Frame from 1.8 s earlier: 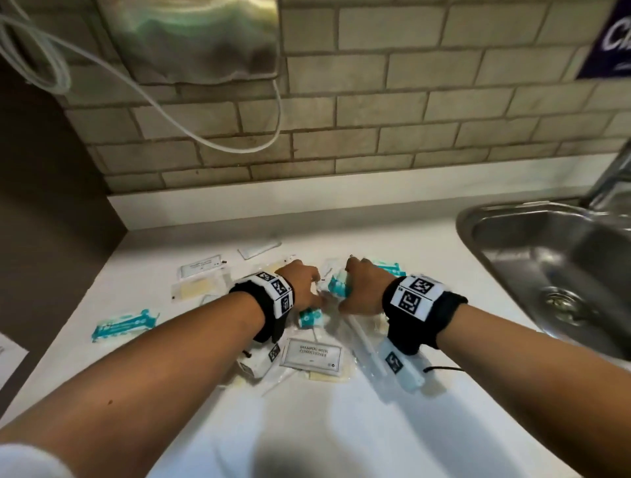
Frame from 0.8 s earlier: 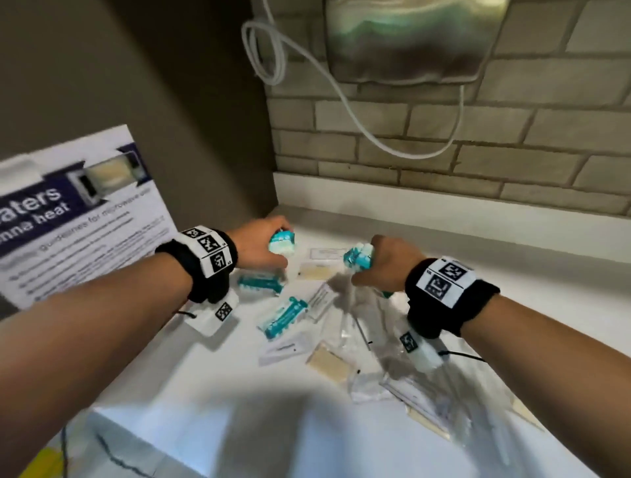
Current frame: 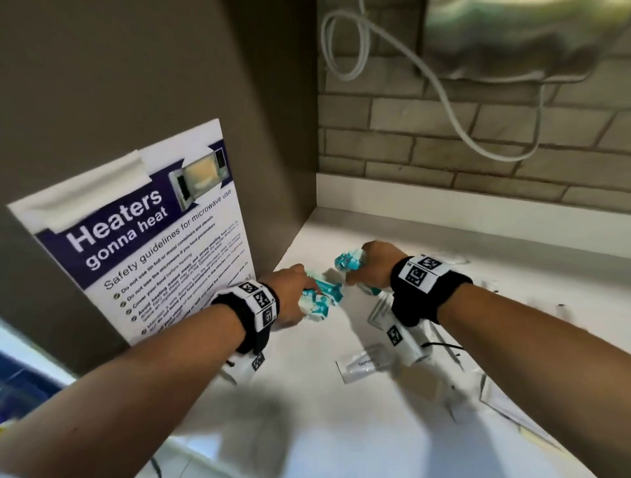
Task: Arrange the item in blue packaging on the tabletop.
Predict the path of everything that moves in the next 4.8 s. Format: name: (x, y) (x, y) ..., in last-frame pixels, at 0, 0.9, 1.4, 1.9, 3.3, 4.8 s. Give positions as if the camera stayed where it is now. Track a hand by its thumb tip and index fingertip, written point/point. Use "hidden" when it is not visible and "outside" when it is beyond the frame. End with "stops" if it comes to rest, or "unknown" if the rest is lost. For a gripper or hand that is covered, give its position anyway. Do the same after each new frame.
teal and white packet: (349, 261) (356, 247) (356, 255) (358, 254) (330, 250) (320, 239)
teal and white packet: outside outside outside outside outside (317, 248)
teal and white packet: (328, 289) (328, 289) (328, 289) (328, 289) (334, 268) (317, 261)
teal and white packet: (314, 304) (322, 298) (322, 289) (329, 291) (327, 290) (317, 275)
teal and white packet: hidden hidden (301, 320) (326, 308) (306, 322) (313, 293)
left hand: (302, 313)/(319, 289) (317, 328)/(326, 289) (285, 306)/(303, 291) (327, 324)/(327, 284) (328, 272)/(332, 258) (321, 302)/(309, 256)
right hand: (343, 281)/(363, 269) (350, 262)/(367, 234) (350, 272)/(362, 247) (351, 269)/(365, 243) (332, 247)/(335, 235) (316, 257)/(323, 236)

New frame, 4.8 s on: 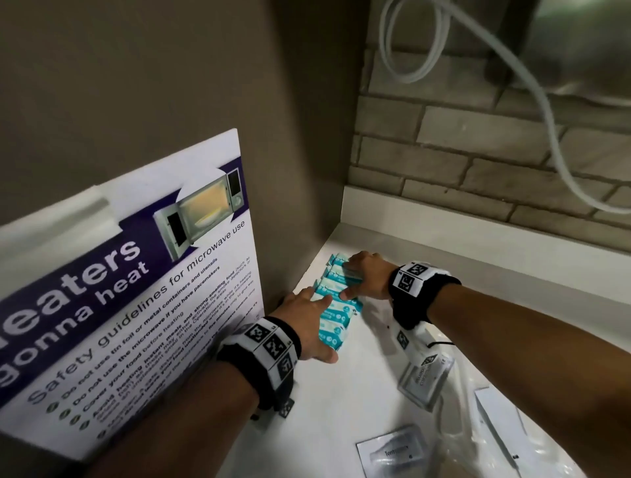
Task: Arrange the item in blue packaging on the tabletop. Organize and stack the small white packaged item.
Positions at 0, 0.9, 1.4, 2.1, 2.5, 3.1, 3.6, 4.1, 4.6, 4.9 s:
teal and white packet: (337, 294) (346, 298) (332, 295) (324, 293) (326, 292) hidden hidden hidden (338, 296) (338, 296)
teal and white packet: (337, 313) (342, 317) (339, 318) (323, 310) stops
teal and white packet: (330, 337) (333, 337) (335, 336) (314, 332) (316, 331) hidden hidden hidden (309, 330) (309, 330)
white shampoo sachet: hidden hidden hidden hidden hidden hidden (427, 298) (452, 276) (544, 355) outside
white shampoo sachet: hidden hidden hidden (498, 320) (498, 320) (493, 313) (490, 308) (524, 321) outside outside
left hand: (342, 356)/(330, 290) (360, 329)/(341, 290) (353, 348)/(337, 302) (338, 377)/(324, 326) (341, 374)/(326, 326) (381, 331)/(382, 312) (417, 308)/(410, 285) (447, 294)/(440, 285) (542, 375)/(557, 353) outside
right hand: (338, 291)/(347, 263) (345, 270)/(344, 258) (337, 292)/(340, 284) (331, 306)/(333, 303) (335, 310)/(332, 303) (392, 305)/(378, 291) (487, 320)/(476, 302) (519, 319)/(512, 325) (620, 411)/(617, 397) outside

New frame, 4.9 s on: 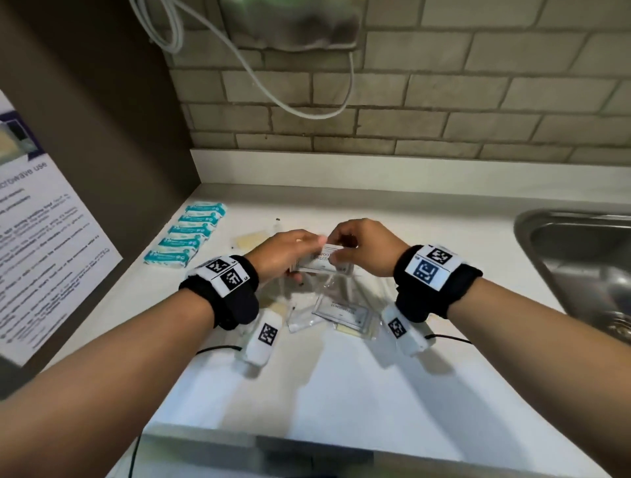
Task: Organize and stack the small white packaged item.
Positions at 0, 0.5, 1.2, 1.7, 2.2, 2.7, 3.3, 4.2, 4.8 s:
white shampoo sachet: (317, 260) (310, 242) (337, 213) (318, 214) (313, 214) (299, 225) (248, 207) (201, 207) (213, 209)
white shampoo sachet: (341, 312) (326, 306) (361, 237) (364, 229) (333, 203) hidden hidden hidden hidden
white shampoo sachet: (253, 263) (253, 263) (253, 263) (253, 263) (253, 263) (253, 263) (253, 263) (246, 268) (224, 212)
left hand: (327, 236)/(327, 247) (308, 239)/(312, 228) (333, 204)/(333, 193) (315, 208)/(318, 203) (310, 201)/(319, 203) (316, 222)/(312, 215) (258, 209)/(260, 199) (199, 203)/(201, 187) (206, 184)/(210, 194)
right hand: (330, 257)/(328, 247) (340, 326)/(344, 311) (371, 243)/(370, 240) (367, 240)/(371, 228) (329, 220)/(327, 200) (303, 247)/(305, 211) (267, 226)/(262, 195) (244, 263)/(236, 255) (215, 206)/(218, 196)

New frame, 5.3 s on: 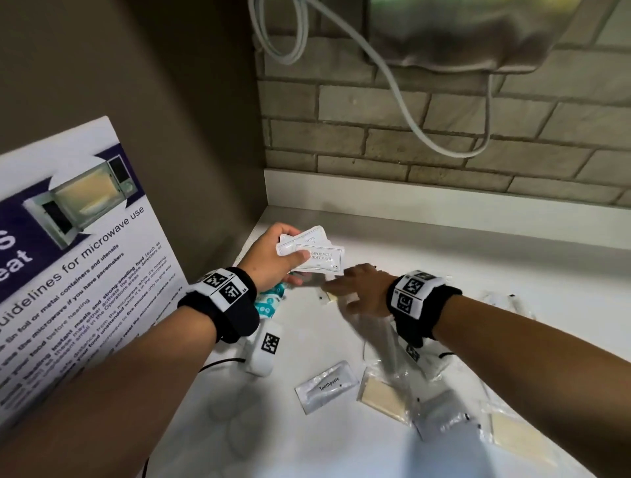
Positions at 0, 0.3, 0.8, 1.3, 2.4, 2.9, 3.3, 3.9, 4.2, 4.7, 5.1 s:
white shampoo sachet: (311, 251) (340, 259) (350, 276) (350, 290) (355, 290) (360, 293) (362, 290) (354, 291) (347, 268) (345, 256) (343, 254)
yellow soap in clear wrapper: (333, 293) (353, 316) (391, 352) stops
left hand: (306, 254)/(300, 238) (337, 263)/(331, 243) (350, 279)/(349, 254) (350, 303)/(347, 286) (347, 306)/(344, 290) (346, 298)/(348, 286) (343, 292)/(347, 292) (350, 288)/(350, 280) (342, 261)/(339, 245) (337, 245)/(332, 233) (337, 241)/(332, 233)
right hand: (347, 308)/(328, 282) (376, 333)/(343, 312) (388, 319)/(412, 319) (372, 308)/(372, 294) (373, 303)/(367, 287) (365, 304)/(369, 286) (377, 298)/(376, 284) (373, 295)/(373, 284) (365, 268)/(362, 264) (358, 253)/(359, 241) (357, 251)/(363, 242)

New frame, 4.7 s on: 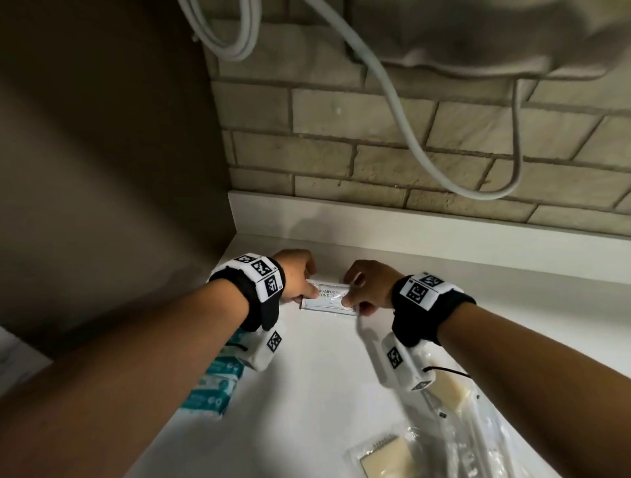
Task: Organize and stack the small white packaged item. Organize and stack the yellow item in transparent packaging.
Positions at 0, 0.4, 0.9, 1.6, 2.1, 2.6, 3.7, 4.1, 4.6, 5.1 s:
yellow soap in clear wrapper: (387, 459) (387, 459) (387, 459) outside outside (543, 468) outside outside outside (490, 460)
yellow soap in clear wrapper: (449, 390) (449, 390) (449, 390) (449, 390) (449, 390) (449, 390) outside outside outside hidden
white toothpaste sachet: outside outside outside outside (364, 428) (423, 438) (423, 452) (422, 458) hidden hidden
left hand: (318, 292)/(312, 274) (318, 287)/(312, 275) (333, 325)/(321, 296) outside/(311, 469) (356, 447)/(354, 406) (416, 450)/(414, 416) outside/(627, 443) outside outside outside/(521, 443)
right hand: (345, 303)/(345, 286) (344, 300)/(351, 287) (363, 349)/(365, 330) outside outside outside/(535, 445) outside outside outside outside/(516, 425)

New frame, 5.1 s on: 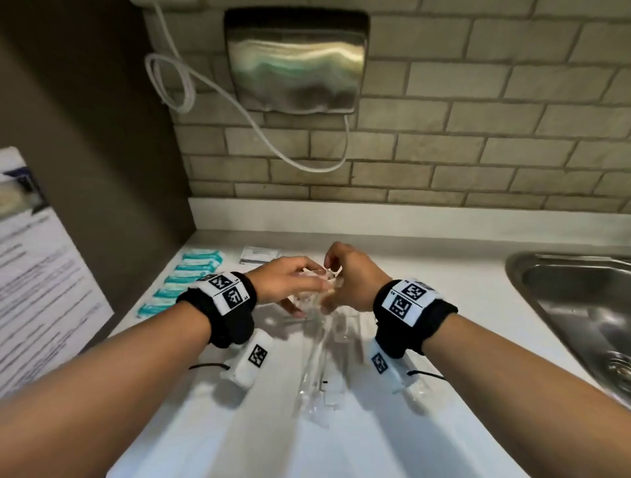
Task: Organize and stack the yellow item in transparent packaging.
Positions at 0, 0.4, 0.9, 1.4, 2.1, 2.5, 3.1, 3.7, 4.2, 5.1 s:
yellow soap in clear wrapper: (320, 291) (242, 289) (232, 320) (233, 326) (234, 322) (233, 322) (234, 328) (231, 324) (231, 320) (251, 277)
left hand: (329, 281)/(329, 275) (240, 295)/(252, 276) (221, 332)/(236, 309) (225, 337)/(230, 319) (229, 339)/(232, 319) (229, 337)/(228, 316) (223, 333)/(225, 323) (226, 342)/(224, 323) (221, 323)/(225, 300) (244, 277)/(238, 258)
right hand: (321, 312)/(328, 268) (240, 313)/(252, 268) (251, 328)/(246, 305) (236, 341)/(249, 322) (233, 334)/(242, 323) (233, 339)/(239, 328) (234, 338)/(246, 326) (227, 345)/(240, 319) (239, 329)/(245, 314) (257, 282)/(272, 263)

